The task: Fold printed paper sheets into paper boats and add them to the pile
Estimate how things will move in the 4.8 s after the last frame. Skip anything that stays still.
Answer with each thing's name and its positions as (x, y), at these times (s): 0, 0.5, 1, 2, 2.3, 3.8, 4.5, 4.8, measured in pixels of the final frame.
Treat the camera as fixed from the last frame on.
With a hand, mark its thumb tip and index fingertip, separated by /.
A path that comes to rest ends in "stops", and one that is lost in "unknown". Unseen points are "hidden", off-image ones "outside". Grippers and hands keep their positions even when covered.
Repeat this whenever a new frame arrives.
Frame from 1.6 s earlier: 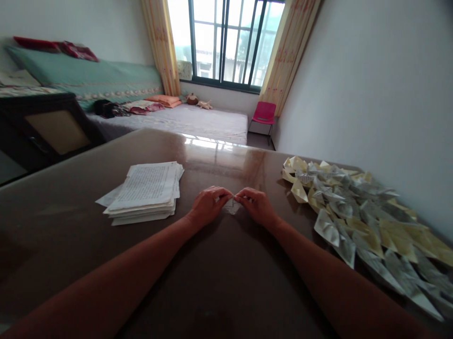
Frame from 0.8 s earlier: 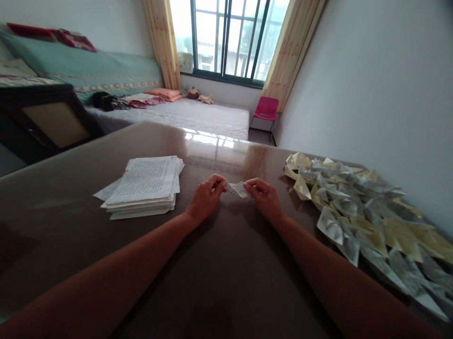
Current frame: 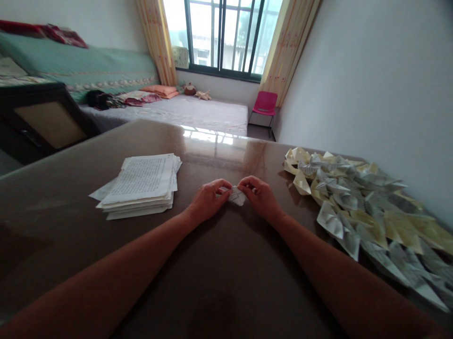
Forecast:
small white printed paper boat: (236, 196) (233, 189) (234, 182) (236, 188) (234, 187) (234, 194) stops
left hand: (232, 191)/(231, 190) (225, 189)/(226, 189) (231, 191)/(225, 188) (229, 186)/(222, 187) (234, 192)/(227, 179) (217, 195)/(221, 196) (224, 197)/(229, 200) (225, 196)/(229, 199)
right hand: (240, 187)/(240, 189) (245, 180)/(245, 183) (249, 176)/(251, 179) (235, 196)/(237, 192) (238, 191)/(241, 195) (249, 199)/(247, 197) (241, 196)/(242, 193) (235, 197)/(235, 198)

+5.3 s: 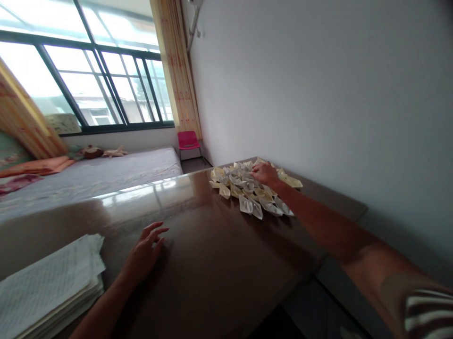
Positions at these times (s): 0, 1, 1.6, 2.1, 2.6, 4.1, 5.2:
flat white printed sheet: (42, 287) (42, 287) (42, 287) (42, 287) (42, 287) (51, 292) (70, 276)
left hand: (165, 240)/(168, 232) (84, 298)/(66, 299) (88, 298)/(65, 305) (82, 307)/(73, 301) (88, 305)/(73, 303) (64, 301)/(65, 297) (91, 299)/(101, 291)
right hand: (248, 174)/(250, 176) (196, 274)/(189, 284) (189, 264)/(184, 271) (190, 268)/(186, 278) (189, 270)/(185, 279) (190, 269)/(186, 278) (141, 265)/(147, 269)

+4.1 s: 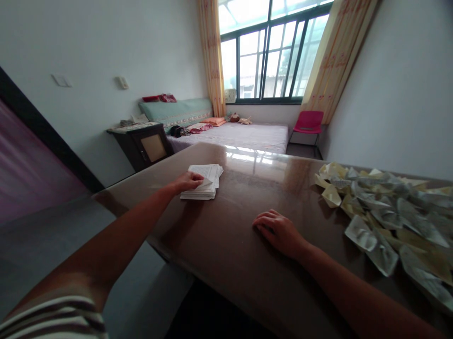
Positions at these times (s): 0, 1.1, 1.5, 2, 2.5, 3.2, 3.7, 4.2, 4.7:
white printed sheet for folding: hidden hidden (254, 194) (260, 210) (262, 217) (263, 222) (249, 193) (247, 200) (264, 204)
flat white printed sheet: (202, 177) (210, 175) (253, 193) (260, 207) (259, 209) (261, 215) (206, 177) (199, 178) (199, 178)
left hand: (204, 185)/(205, 183) (212, 192)/(215, 192) (233, 185)/(238, 183) (248, 191)/(242, 197) (251, 198)/(246, 200) (256, 201)/(254, 200) (201, 159)/(202, 161) (204, 166)/(205, 160) (256, 191)/(253, 195)
right hand: (260, 227)/(254, 229) (235, 195)/(236, 201) (257, 198)/(259, 202) (274, 189)/(276, 186) (257, 198)/(260, 185) (261, 200)/(256, 191) (275, 201)/(271, 201) (267, 201)/(268, 189) (290, 191)/(285, 184)

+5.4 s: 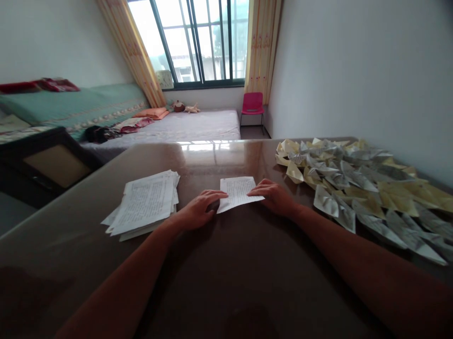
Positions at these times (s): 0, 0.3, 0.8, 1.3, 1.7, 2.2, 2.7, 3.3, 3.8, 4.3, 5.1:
white printed sheet for folding: (239, 192) (237, 195) (237, 190) (236, 191) (235, 189) (235, 190) (237, 191) (236, 191) (235, 193) (237, 204) (235, 196)
left hand: (213, 210)/(228, 196) (225, 206)/(228, 208) (224, 197)/(226, 189) (225, 198)/(226, 196) (238, 211)/(241, 197) (237, 215)/(243, 202) (232, 212)/(235, 203) (221, 206)/(226, 204) (218, 198)/(223, 197) (226, 206)/(232, 206) (224, 199)/(221, 206)
right hand: (258, 198)/(247, 197) (254, 200)/(250, 203) (253, 191)/(250, 182) (251, 191)/(248, 190) (251, 191)/(249, 190) (251, 193)/(244, 191) (256, 207)/(252, 208) (251, 199)/(252, 200) (248, 201)/(246, 200) (251, 212)/(243, 209) (246, 197)/(244, 186)

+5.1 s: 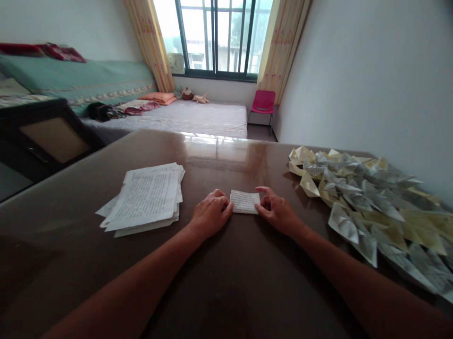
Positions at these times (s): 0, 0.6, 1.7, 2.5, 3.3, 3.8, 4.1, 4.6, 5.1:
white printed sheet for folding: (245, 202) (243, 204) (247, 203) (247, 204) (250, 202) (253, 207) (250, 205) (247, 203) (245, 203)
left hand: (233, 204)/(228, 211) (232, 206)/(229, 202) (243, 231)/(249, 210) (236, 212)/(236, 192) (238, 201)/(239, 189) (244, 220)/(247, 217) (245, 223)/(247, 221) (233, 219)/(243, 221) (236, 219)/(241, 221)
right hand: (257, 205)/(256, 192) (256, 208)/(250, 204) (254, 219)/(251, 212) (261, 219)/(259, 220) (261, 197)/(262, 182) (261, 205)/(260, 195) (256, 229)/(253, 223) (254, 213)/(264, 220) (254, 212)/(263, 217)

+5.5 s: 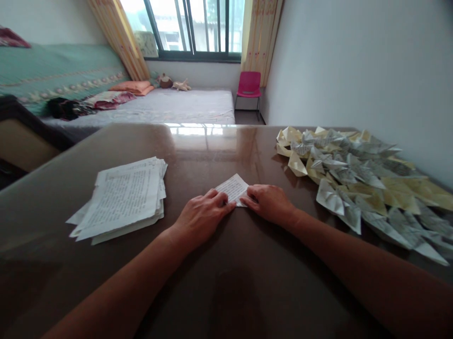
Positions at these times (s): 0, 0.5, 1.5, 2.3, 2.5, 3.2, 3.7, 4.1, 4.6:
white printed sheet for folding: (233, 190) (236, 189) (233, 189) (237, 199) stops
left hand: (225, 213)/(238, 206) (225, 214)/(239, 207) (222, 205)/(229, 198) (233, 209)/(227, 214) (232, 207)/(225, 211) (231, 204)/(224, 207) stops
right hand: (242, 199)/(253, 202) (248, 213)/(244, 210) (252, 193)/(248, 194) (247, 209)/(240, 208) (248, 208)/(240, 208) (250, 207)/(239, 204) (255, 216)/(242, 216) (256, 219)/(239, 212) (258, 226)/(242, 216)

